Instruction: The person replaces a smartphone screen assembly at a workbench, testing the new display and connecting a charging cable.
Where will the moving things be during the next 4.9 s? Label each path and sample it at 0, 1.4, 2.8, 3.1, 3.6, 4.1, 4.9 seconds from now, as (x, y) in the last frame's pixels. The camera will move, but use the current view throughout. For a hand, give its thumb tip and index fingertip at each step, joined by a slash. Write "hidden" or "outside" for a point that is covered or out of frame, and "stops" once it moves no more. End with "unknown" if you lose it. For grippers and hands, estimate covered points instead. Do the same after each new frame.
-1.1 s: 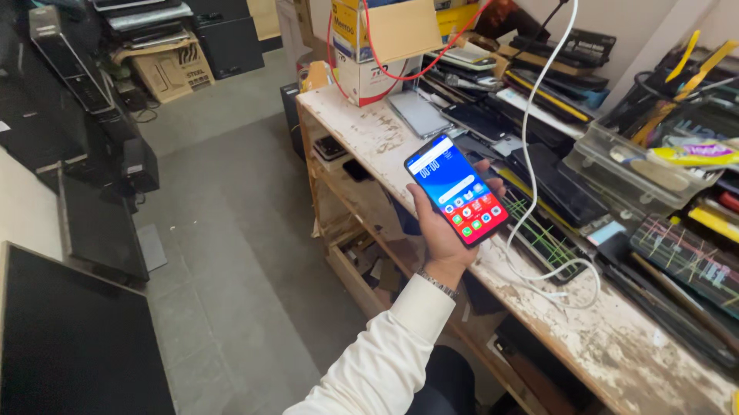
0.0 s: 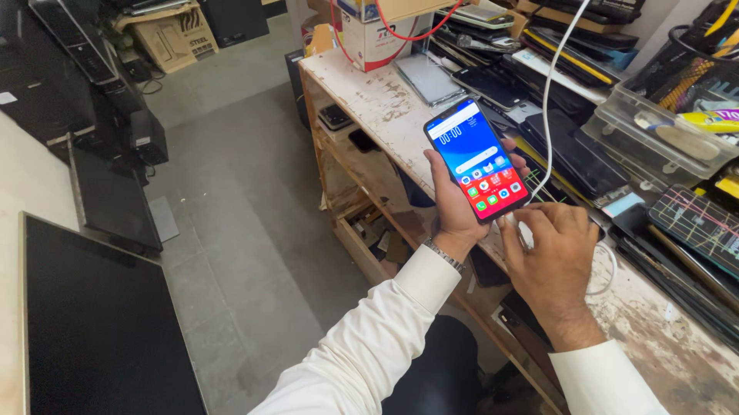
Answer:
smartphone with lit screen: (477, 159) (478, 167) (459, 157) (470, 162) (474, 167) (476, 164) (487, 160)
white charging cable: (535, 196) (536, 194) (529, 213) (523, 202) (528, 183) (529, 183) (542, 168)
left hand: (422, 149)/(500, 139) (432, 131)/(461, 123) (406, 140)/(468, 123) (414, 142)/(474, 126) (418, 150)/(479, 132) (417, 145)/(484, 130) (427, 139)/(515, 140)
right hand: (503, 222)/(517, 217) (505, 225)/(516, 218) (511, 228)/(524, 225) (514, 224)/(514, 215) (514, 219)/(516, 220) (514, 222)/(516, 225) (521, 222)/(523, 223)

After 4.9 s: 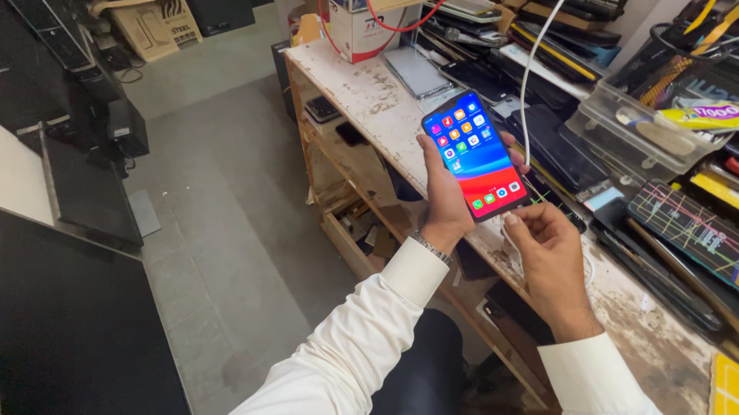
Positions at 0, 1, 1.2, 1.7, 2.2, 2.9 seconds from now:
white charging cable: (528, 164) (519, 174) (519, 176) (520, 183) stops
left hand: (415, 134)/(502, 135) (409, 139)/(491, 133) (406, 141)/(489, 131) (403, 145)/(484, 132) (408, 145)/(485, 133) (428, 120)/(466, 116)
right hand: (507, 217)/(509, 218) (501, 216)/(504, 217) (505, 210)/(517, 210) (547, 291)/(558, 288) (570, 302)/(580, 299) (573, 309)/(580, 301)

